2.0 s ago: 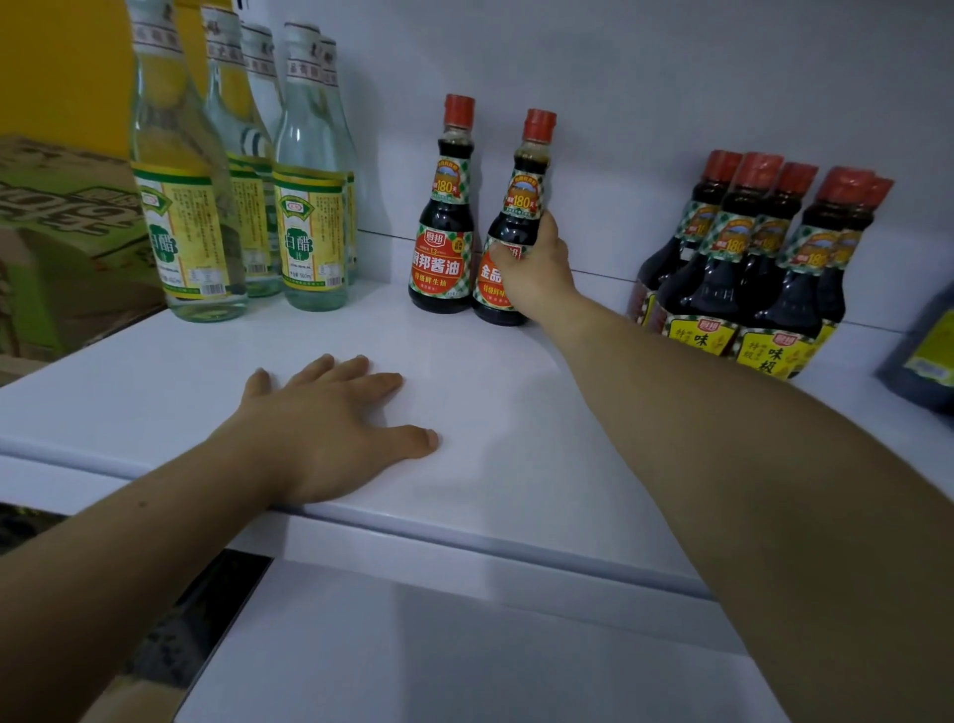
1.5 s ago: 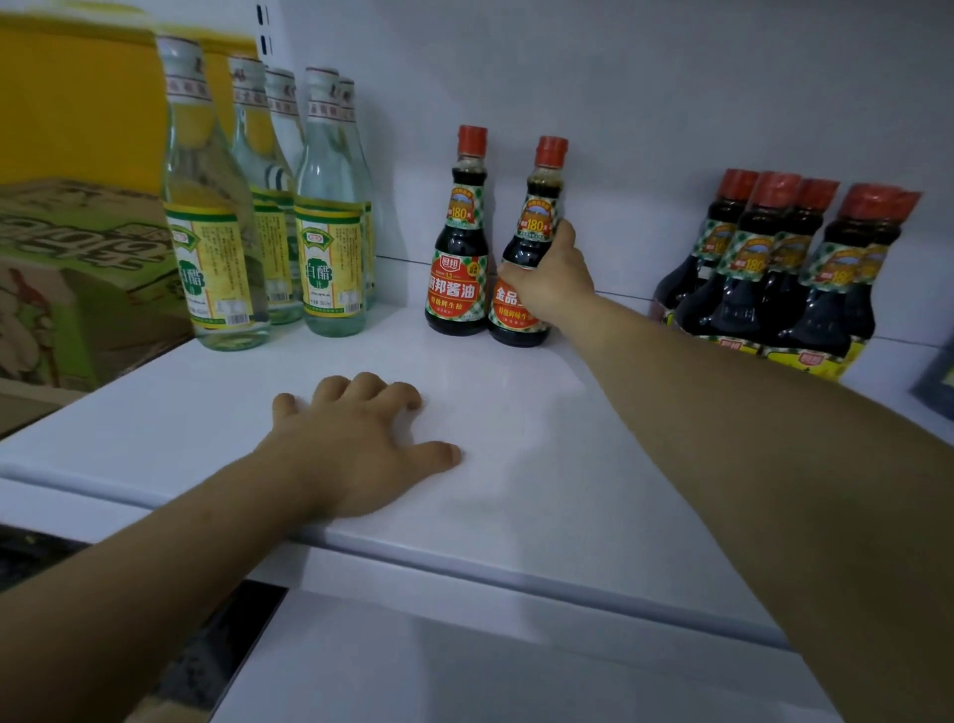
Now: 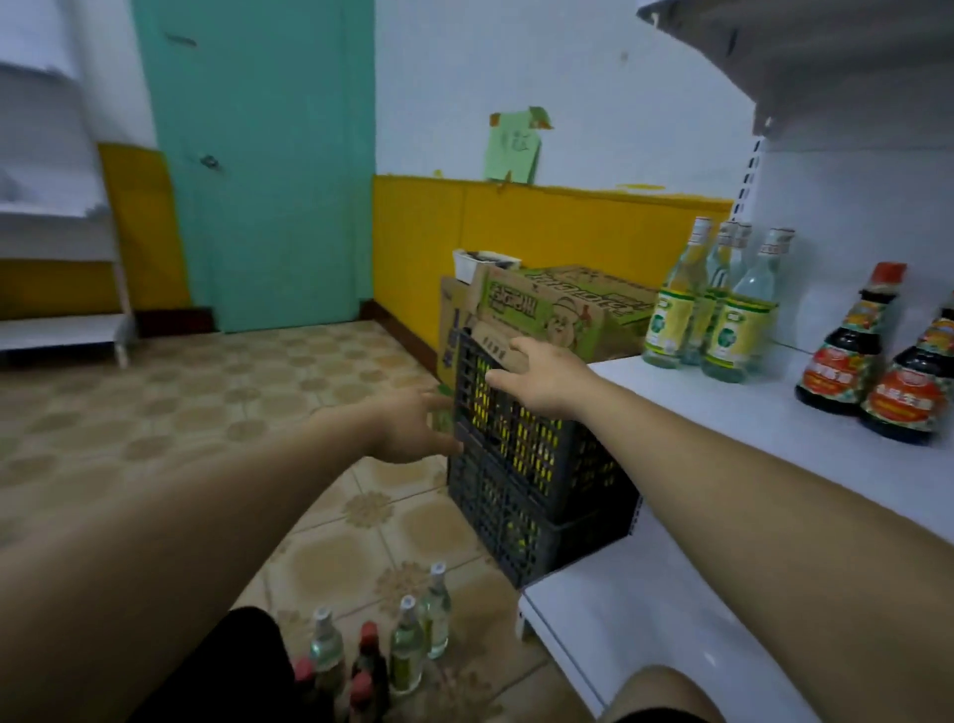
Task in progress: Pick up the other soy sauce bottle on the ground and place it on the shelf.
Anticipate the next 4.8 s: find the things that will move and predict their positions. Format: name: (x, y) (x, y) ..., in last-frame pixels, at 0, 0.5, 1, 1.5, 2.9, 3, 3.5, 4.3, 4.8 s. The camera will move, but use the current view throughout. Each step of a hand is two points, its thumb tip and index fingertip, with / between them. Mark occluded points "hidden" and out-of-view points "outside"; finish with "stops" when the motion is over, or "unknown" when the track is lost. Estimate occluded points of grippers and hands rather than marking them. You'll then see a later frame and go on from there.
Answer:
clear white vinegar bottle: (326, 650) (326, 650) (326, 650) (310, 643) (344, 303) (372, 303) (623, 316) (707, 315) (711, 310)
left hand: (468, 443)/(451, 394) (285, 552)/(264, 512) (272, 627)/(254, 608) (293, 648)/(279, 625) (339, 398)/(330, 308) (373, 401)/(364, 308) (609, 389)/(612, 312) (661, 393)/(650, 371) (659, 394)/(649, 373)
right hand: (481, 365)/(509, 332) (315, 466)/(335, 430) (291, 607)/(305, 577) (304, 607)/(302, 601) (309, 230)/(351, 182) (335, 244)/(388, 180) (604, 288)/(667, 230) (691, 299)/(748, 267) (697, 298)/(752, 271)

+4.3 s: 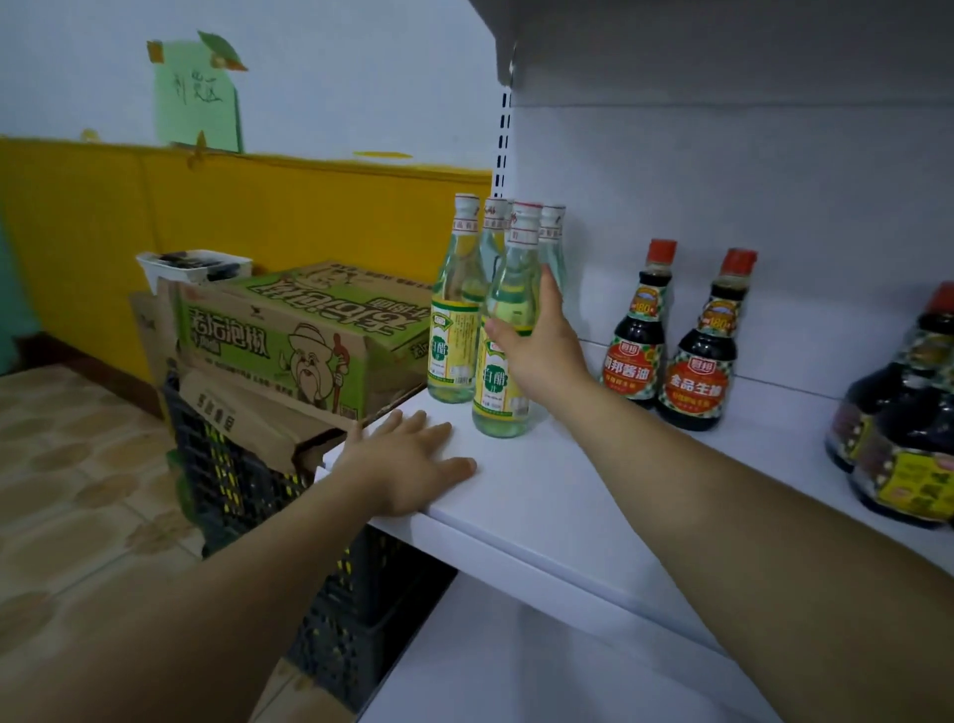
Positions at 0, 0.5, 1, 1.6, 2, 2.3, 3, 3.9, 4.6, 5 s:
left hand: (475, 459)/(453, 417) (473, 459)/(453, 419) (479, 443)/(447, 407) (494, 374)/(455, 331) (493, 379)/(449, 334) (480, 382)/(413, 312) outside outside outside unknown
right hand: (486, 315)/(543, 260) (491, 307)/(546, 263) (488, 295)/(548, 256) (495, 248)/(558, 218) (494, 252)/(556, 221) (498, 241)/(565, 216) outside outside outside unknown

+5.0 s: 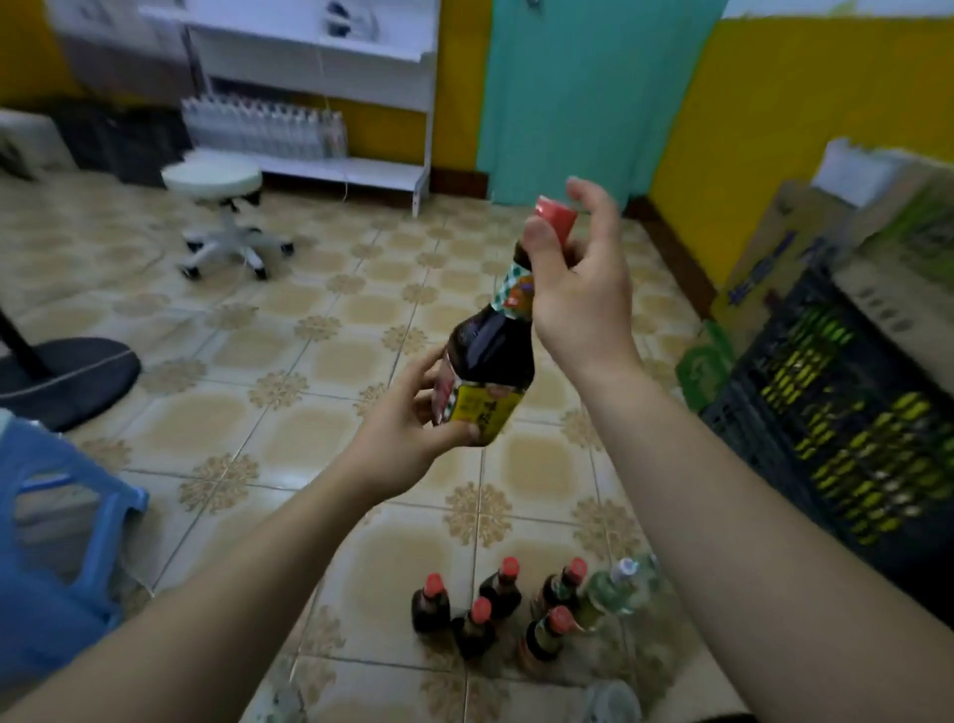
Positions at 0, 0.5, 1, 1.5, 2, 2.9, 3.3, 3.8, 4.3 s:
yellow-label soy sauce bottle: (498, 340) (803, 194) outside hidden hidden hidden hidden hidden hidden
left hand: (476, 427)/(457, 340) (784, 409)/(735, 196) unknown
right hand: (528, 210)/(558, 177) (815, 55)/outside unknown

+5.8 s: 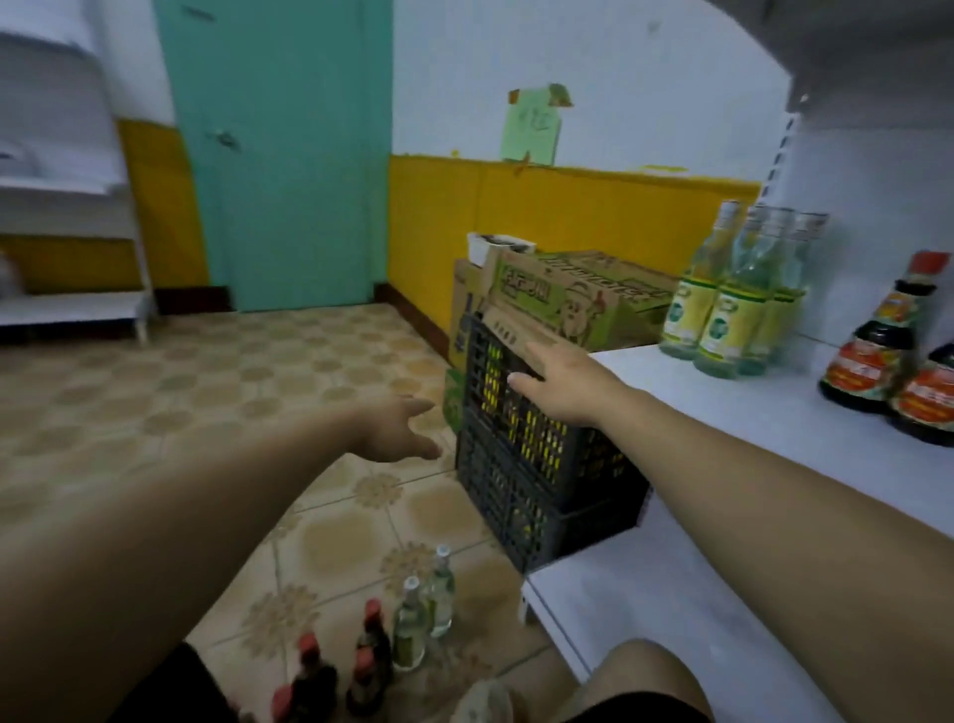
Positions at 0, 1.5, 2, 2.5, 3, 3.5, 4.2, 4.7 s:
yellow-label soy sauce bottle: hidden (196, 705) (182, 534) (244, 355) (410, 249) (653, 269) outside outside
left hand: (447, 445)/(433, 394) outside/(194, 717) (187, 592)/(163, 531) (240, 450)/(218, 365) (406, 363)/(376, 269) (628, 389)/(601, 290) outside outside
right hand: (504, 371)/(525, 336) (200, 690)/(199, 684) (188, 445)/(187, 436) (228, 265)/(229, 315) (394, 195)/(414, 191) (619, 254)/(645, 234) outside outside

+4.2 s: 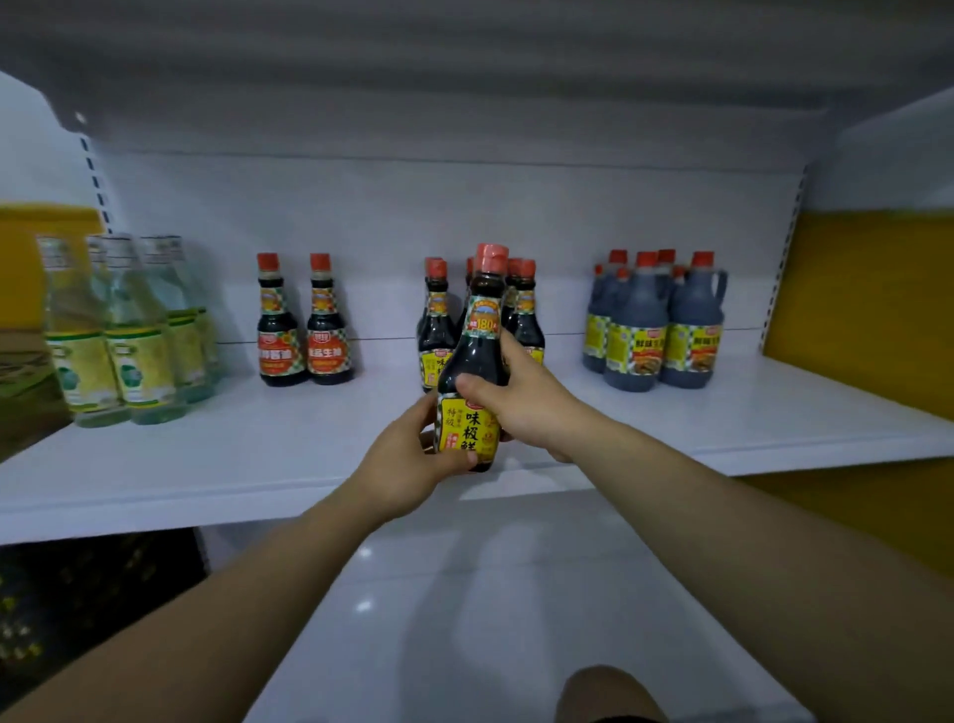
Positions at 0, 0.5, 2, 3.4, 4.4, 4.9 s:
yellow-label soy sauce bottle: (475, 370) (475, 363) (445, 347) stops
left hand: (478, 456)/(461, 387) (433, 444)/(413, 418) (402, 437)/(389, 401) unknown
right hand: (448, 376)/(471, 323) (459, 376)/(478, 340) (435, 335)/(474, 296) outside outside unknown

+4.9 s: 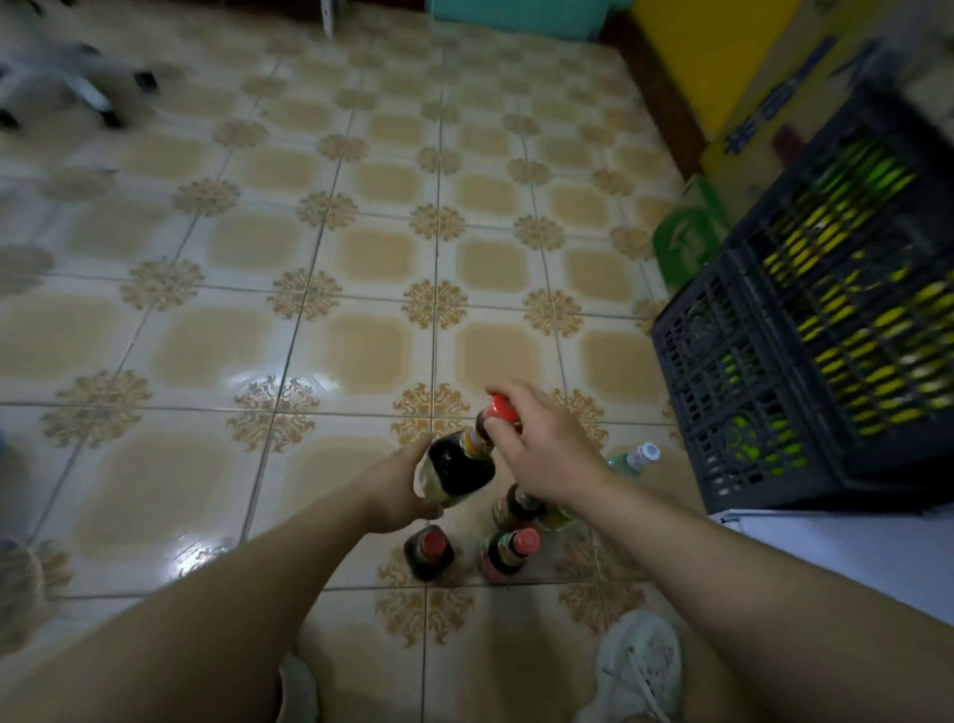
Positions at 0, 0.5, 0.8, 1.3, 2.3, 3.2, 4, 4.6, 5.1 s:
left hand: (447, 508)/(433, 423) (918, 452)/(732, 112) unknown

